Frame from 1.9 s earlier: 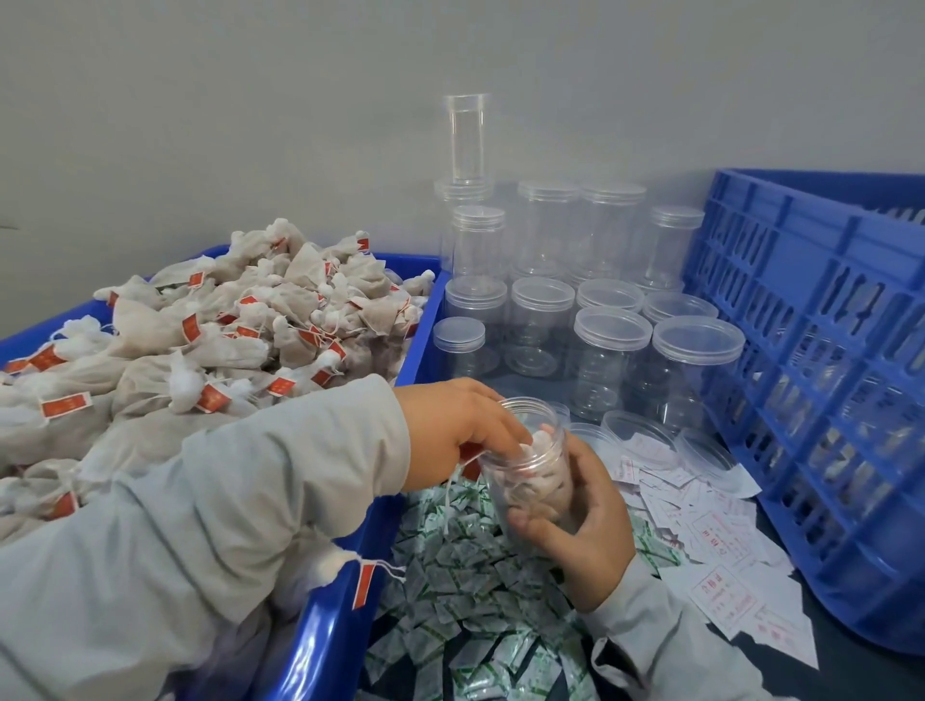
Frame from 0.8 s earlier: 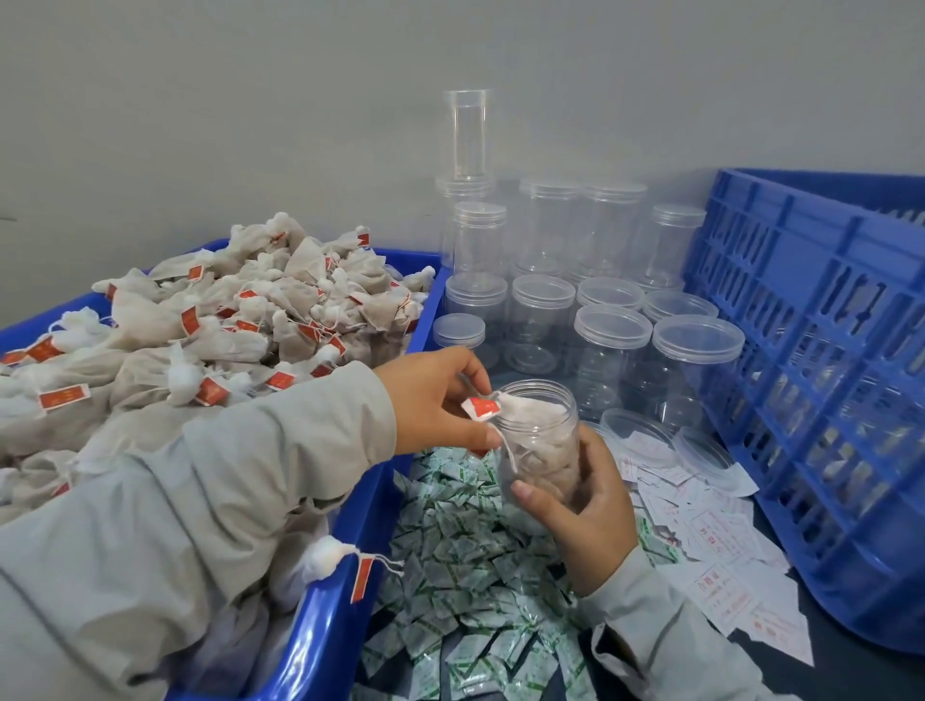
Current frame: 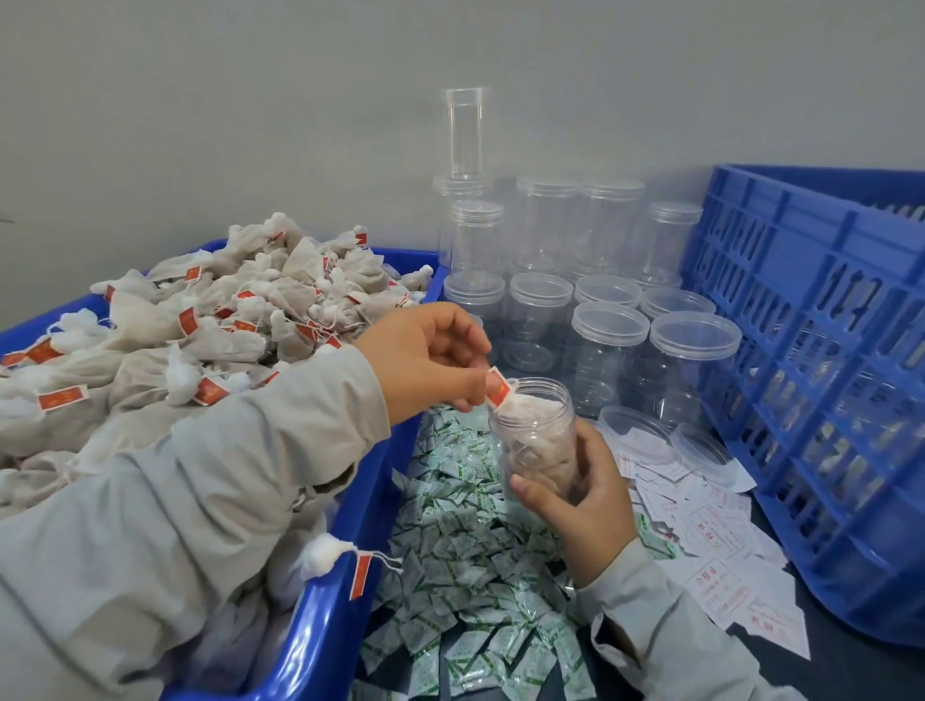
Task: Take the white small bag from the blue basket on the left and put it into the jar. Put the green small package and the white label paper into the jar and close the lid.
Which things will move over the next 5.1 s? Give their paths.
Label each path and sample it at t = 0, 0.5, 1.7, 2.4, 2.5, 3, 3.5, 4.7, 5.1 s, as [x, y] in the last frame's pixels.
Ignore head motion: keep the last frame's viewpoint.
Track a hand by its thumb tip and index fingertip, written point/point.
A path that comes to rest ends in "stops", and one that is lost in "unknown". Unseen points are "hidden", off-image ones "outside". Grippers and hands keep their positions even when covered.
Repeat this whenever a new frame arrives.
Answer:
clear plastic jar: [536, 439] [527, 448] [484, 410] [488, 433] [490, 439] [493, 489] [490, 491] [501, 487] [505, 483]
white bag with red tag: [536, 438] [531, 457] [487, 408] [489, 429] [491, 434] [497, 479] hidden [503, 487] [508, 484]
small green packet: hidden hidden hidden hidden [562, 449] [511, 424] [503, 443] [511, 444] [513, 443]
left hand: [478, 395]/[484, 360] [534, 418]/[512, 433] [509, 428]/[489, 354] [513, 454]/[500, 376] [513, 460]/[501, 379] [530, 519]/[517, 446] [518, 514]/[513, 437] [534, 518]/[526, 421] [532, 522]/[525, 413]
right hand: [503, 490]/[537, 422] [497, 502]/[534, 422] [531, 496]/[534, 468] [575, 470]/[572, 477] [578, 442]/[576, 447] [526, 442]/[526, 441] [513, 465]/[494, 452] [687, 507]/[685, 504] [663, 521]/[675, 461]

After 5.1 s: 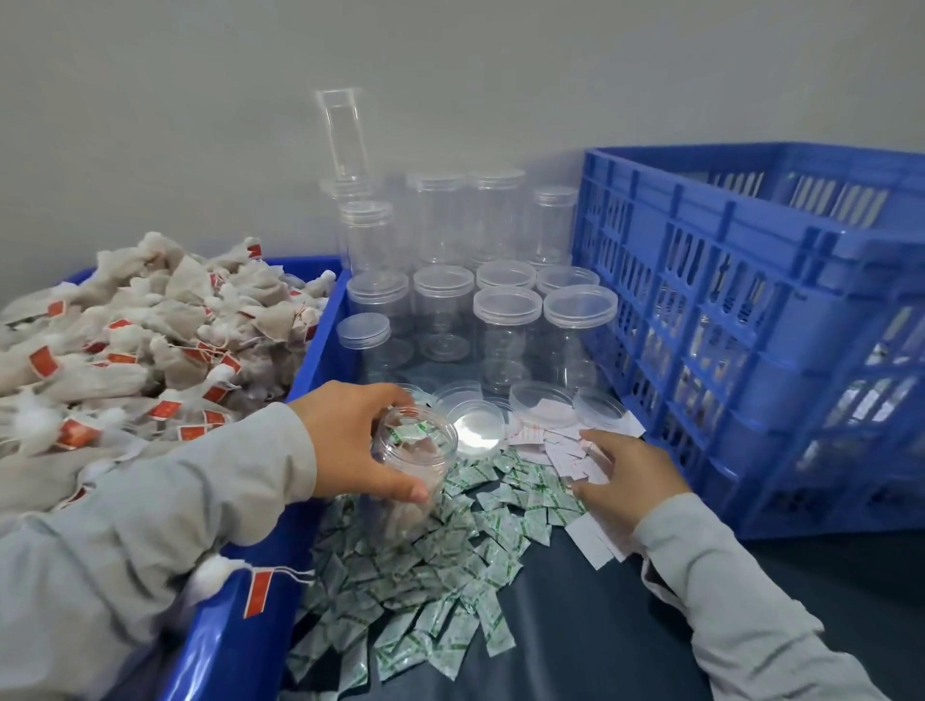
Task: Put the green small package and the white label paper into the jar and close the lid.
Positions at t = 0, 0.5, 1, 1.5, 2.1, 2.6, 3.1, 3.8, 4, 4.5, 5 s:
white label paper: hidden hidden hidden hidden hidden hidden [625, 424] [424, 435] [418, 443] [407, 442] [419, 440]
left hand: [429, 500]/[428, 401] [429, 501]/[427, 406] [429, 503]/[426, 407] [428, 502]/[426, 409] [428, 503]/[425, 412] [428, 506]/[426, 412] [425, 505]/[426, 410] [427, 503]/[427, 420] [424, 496]/[425, 419] stops
right hand: [570, 478]/[576, 422] [583, 477]/[570, 430] [573, 446]/[578, 411] [560, 493]/[571, 447] [632, 453]/[608, 414] [590, 482]/[595, 428] [616, 423]/[608, 421] [431, 436]/[410, 424] [413, 449]/[402, 427] [411, 458]/[414, 466] [431, 461]/[429, 443]

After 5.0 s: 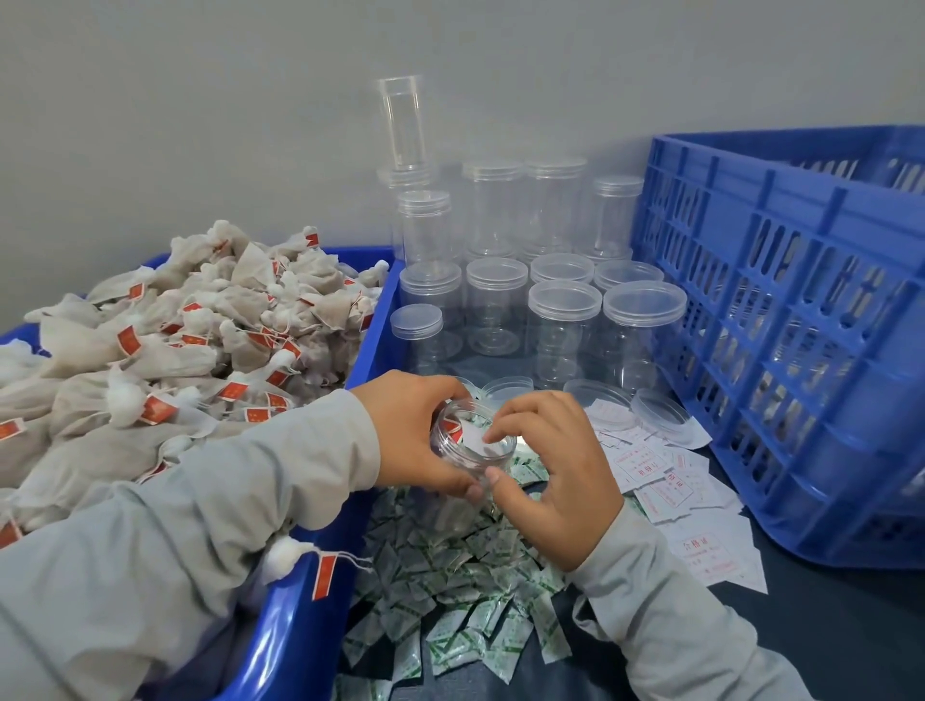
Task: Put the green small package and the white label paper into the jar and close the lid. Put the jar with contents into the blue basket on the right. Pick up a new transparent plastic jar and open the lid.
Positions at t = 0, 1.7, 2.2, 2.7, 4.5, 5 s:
clear plastic jar: [464, 463] outside hidden hidden hidden hidden
clear plastic jar: [419, 353] [419, 353] [419, 353] [419, 353] [426, 334] [487, 434]
clear plastic lid: [416, 319] [416, 319] [416, 319] [416, 319] [425, 295] [460, 363]
right hand: [492, 458]/[488, 439] outside unknown

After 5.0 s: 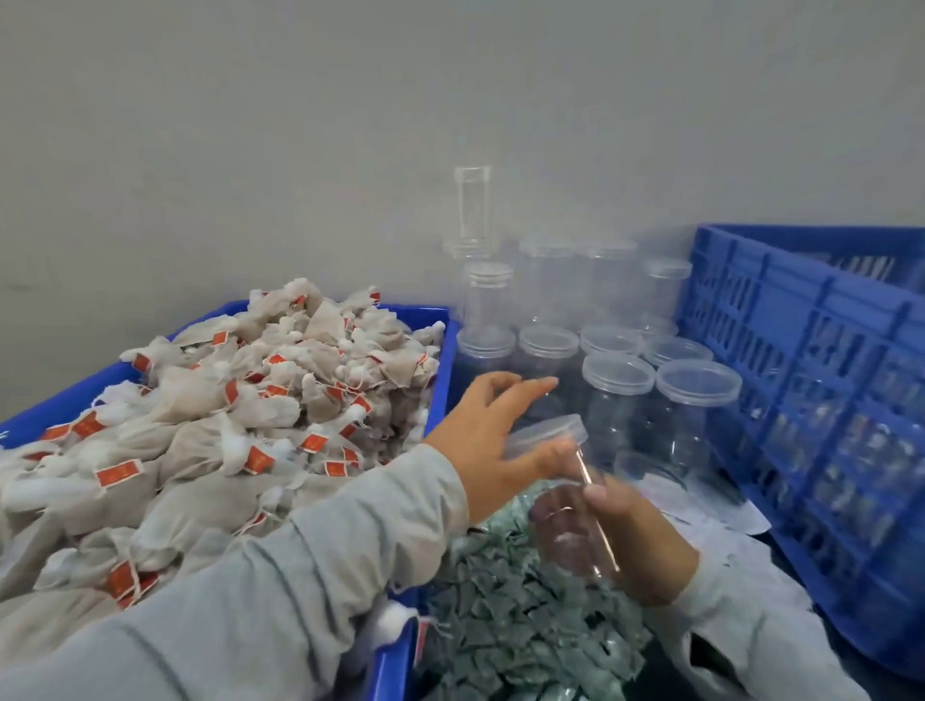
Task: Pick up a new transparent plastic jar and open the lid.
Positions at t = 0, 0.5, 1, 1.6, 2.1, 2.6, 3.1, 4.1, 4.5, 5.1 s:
clear plastic jar: [568, 509] [580, 556] [575, 535] [591, 532] [596, 519] [586, 532] [597, 520] [622, 485] [622, 524] [620, 486]
clear plastic lid: [545, 437] [560, 485] [549, 487] [552, 499] [562, 479] [550, 492] [560, 484] [532, 427] [551, 461] hidden
left hand: [571, 445]/[562, 370] [604, 499]/[601, 456] [596, 504]/[565, 454] [563, 543]/[594, 448] [582, 523]/[570, 414] [600, 530]/[594, 451] [564, 524]/[605, 431] [556, 458]/[523, 394] [576, 510]/[554, 416] [560, 478]/[547, 404]
right hand: [571, 516]/[530, 485] [560, 610]/[522, 528] [541, 576]/[547, 476] [557, 575]/[572, 480] [557, 567]/[573, 464] [552, 584]/[565, 479] [553, 570]/[578, 470] [584, 529]/[603, 441] [642, 553]/[552, 480] [611, 485]/[594, 472]

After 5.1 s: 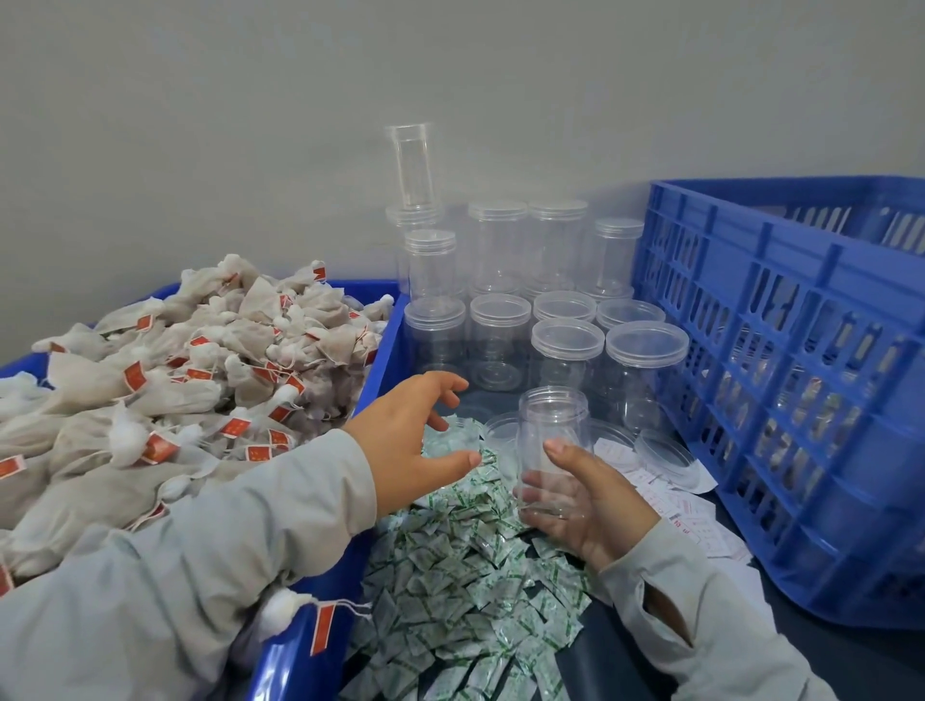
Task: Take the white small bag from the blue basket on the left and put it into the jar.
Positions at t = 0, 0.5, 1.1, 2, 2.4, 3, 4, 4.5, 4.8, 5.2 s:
clear plastic jar: [554, 452] [558, 440] [505, 481] [477, 495] [488, 496] [477, 503] [474, 493] stops
white bag with red tag: hidden hidden hidden [404, 373] [460, 435] [449, 483] [492, 508] stops
left hand: [484, 449]/[474, 372] [423, 400]/[429, 375] [283, 407]/[289, 366] [399, 344]/[396, 334] [441, 424]/[435, 408] [451, 464]/[473, 454] [298, 416]/[299, 394] [302, 390]/[333, 357] [298, 408]/[297, 367] [274, 362]/[288, 345]
right hand: [539, 452]/[535, 440] [562, 426]/[545, 418] [492, 470]/[503, 430] [452, 548]/[483, 445] [452, 533]/[481, 454] [437, 557]/[473, 459] [465, 529]/[483, 468] [460, 535]/[480, 472] stops

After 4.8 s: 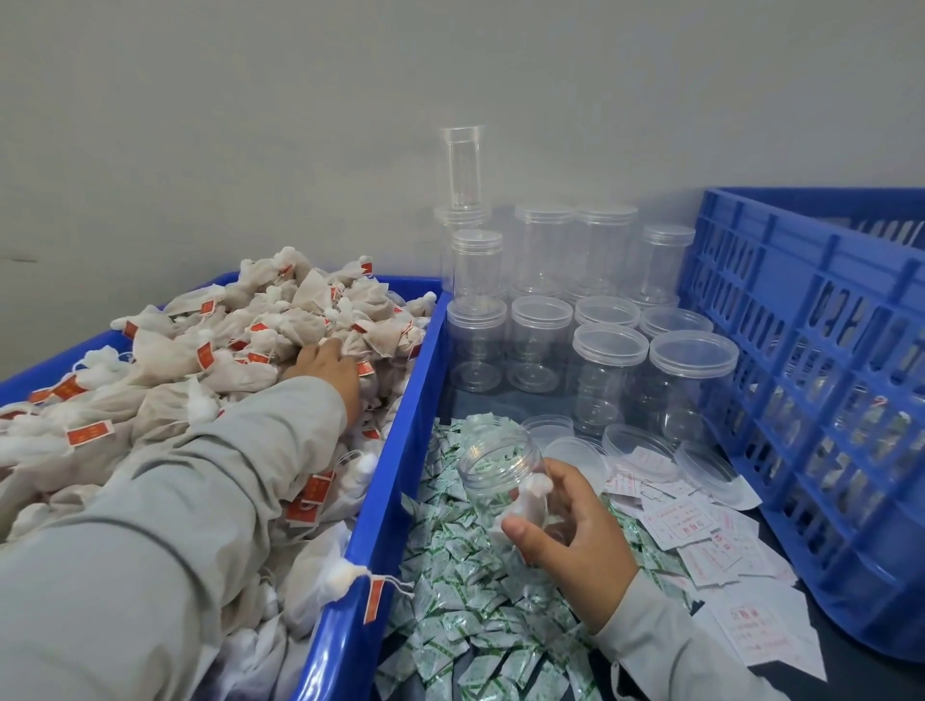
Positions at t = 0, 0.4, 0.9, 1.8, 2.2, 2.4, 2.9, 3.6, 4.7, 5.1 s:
clear plastic jar: [509, 491] [511, 488] [533, 486] [528, 498] [537, 500] [537, 501] [562, 469] [537, 489] [529, 488] [518, 498]
white bag with red tag: [526, 507] [529, 504] [549, 511] hidden hidden hidden hidden hidden hidden hidden
white bag with red tag: hidden hidden [453, 354] [518, 477] [533, 497] [532, 514] [562, 489] [544, 504] [537, 509] [528, 519]
white bag with red tag: hidden hidden hidden hidden hidden hidden hidden hidden [376, 381] [478, 416]
left hand: [346, 396]/[346, 356] [327, 350]/[339, 334] [427, 319]/[445, 329] [510, 433]/[511, 433] [502, 483]/[545, 466] [487, 530]/[548, 517] [383, 363]/[409, 353] [349, 407]/[352, 399] [378, 306]/[380, 334] [446, 312]/[456, 347]
right hand: [498, 531]/[516, 470] [503, 531]/[521, 468] [485, 548]/[532, 447] [487, 538]/[520, 457] [490, 532]/[526, 454] [498, 535]/[525, 458] [536, 502]/[554, 464] [505, 528]/[532, 459] [498, 532]/[528, 467] [487, 546]/[515, 462]

